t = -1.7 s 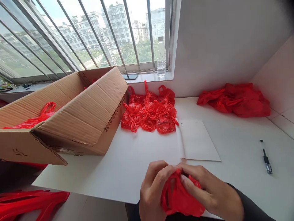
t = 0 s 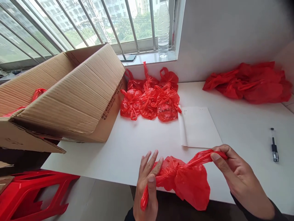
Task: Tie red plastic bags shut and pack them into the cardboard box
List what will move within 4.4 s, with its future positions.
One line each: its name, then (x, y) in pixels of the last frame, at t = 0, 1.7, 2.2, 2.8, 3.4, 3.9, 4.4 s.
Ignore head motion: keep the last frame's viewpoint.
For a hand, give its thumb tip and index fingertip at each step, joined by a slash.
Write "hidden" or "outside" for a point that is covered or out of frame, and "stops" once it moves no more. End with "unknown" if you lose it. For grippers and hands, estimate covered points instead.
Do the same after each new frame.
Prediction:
red plastic bag: (184, 179) (151, 150) (122, 122) (123, 125) stops
red plastic bag: (217, 82) (217, 82) (217, 82) (217, 82) (217, 82) (220, 74) (224, 77)
left hand: (152, 179)/(163, 162) (139, 145)/(137, 144) (115, 125)/(111, 117) (128, 128)/(125, 118) (140, 129)/(129, 116) unknown
right hand: (213, 158)/(212, 159) (193, 154)/(187, 150) unknown

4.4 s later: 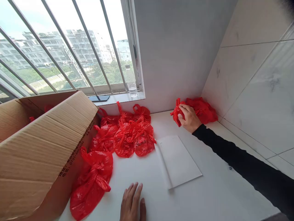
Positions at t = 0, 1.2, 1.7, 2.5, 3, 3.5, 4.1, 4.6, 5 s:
red plastic bag: (179, 114) (159, 194) (159, 194) (166, 208) (168, 210) (168, 213) (168, 216) (168, 213) (168, 217)
left hand: (139, 199)/(141, 185) (148, 209)/(144, 193) (147, 209)/(146, 193) (156, 217)/(157, 199) (161, 218)/(165, 204) (160, 219)/(165, 215) (158, 220)/(165, 217) (152, 220)/(159, 213) (155, 215)/(161, 211)

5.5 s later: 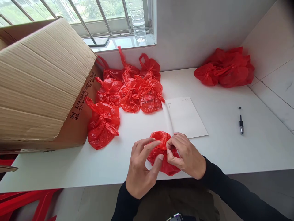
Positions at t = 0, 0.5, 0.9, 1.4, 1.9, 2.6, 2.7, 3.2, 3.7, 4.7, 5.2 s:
red plastic bag: (164, 153) (164, 154) (163, 153) (162, 151) (164, 153) (166, 153) (167, 153) (165, 149) (160, 151) (160, 156) (157, 159)
left hand: (157, 153)/(158, 144) (156, 154)/(159, 151) (157, 156)/(157, 148) (139, 149)/(141, 146) (154, 156)/(159, 150) (153, 156)/(155, 146) (154, 153)/(156, 150) (151, 154)/(153, 148) (140, 155)/(132, 161) (149, 169)/(138, 157) (142, 160)/(134, 161)
right hand: (171, 151)/(171, 152) (167, 151)/(165, 151) (168, 149)/(165, 148) (174, 143)/(172, 143) (170, 155)/(169, 136) (178, 151)/(174, 136) (180, 150)/(178, 134) (181, 146)/(179, 142) (200, 152)/(201, 147) (185, 145)/(186, 148) (187, 164)/(170, 167)

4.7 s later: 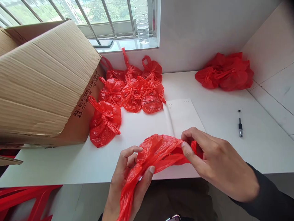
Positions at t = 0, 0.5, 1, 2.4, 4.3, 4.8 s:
red plastic bag: (161, 153) (158, 157) (160, 162) (162, 165) (156, 173) (183, 173)
left hand: (150, 165)/(139, 154) (144, 156)/(136, 157) (137, 163)/(137, 160) (146, 160)/(148, 152) (116, 152)/(129, 144) (199, 190)/(192, 157)
right hand: (185, 143)/(186, 146) (187, 162)/(171, 165) (181, 164)/(176, 167) unknown

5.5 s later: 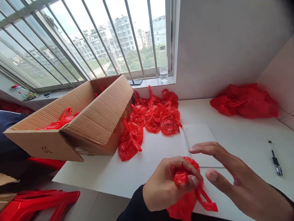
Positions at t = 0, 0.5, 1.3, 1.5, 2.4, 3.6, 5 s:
red plastic bag: (186, 193) (189, 182) (187, 175) (184, 176) (185, 179) (148, 141) (147, 140)
left hand: (201, 182)/(200, 183) (173, 163)/(183, 153) (163, 178)/(167, 163) (181, 184)/(186, 166) (166, 182)/(170, 164) (151, 139)/(150, 129) unknown
right hand: (202, 172)/(192, 157) (186, 161)/(179, 163) (208, 153)/(207, 157) (192, 169)/(190, 167) (204, 158)/(202, 164) (196, 171)/(195, 156) (214, 106)/(217, 103)

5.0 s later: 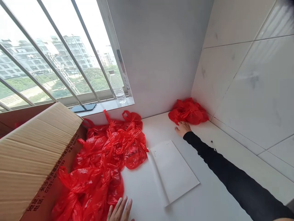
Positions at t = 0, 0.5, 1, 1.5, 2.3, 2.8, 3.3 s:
red plastic bag: (178, 115) (166, 151) (147, 198) outside outside outside outside
right hand: (173, 125)/(175, 121) (176, 152)/(169, 140) outside/(147, 216) outside (170, 206)/(168, 202) outside/(167, 211) (174, 211)/(171, 201)

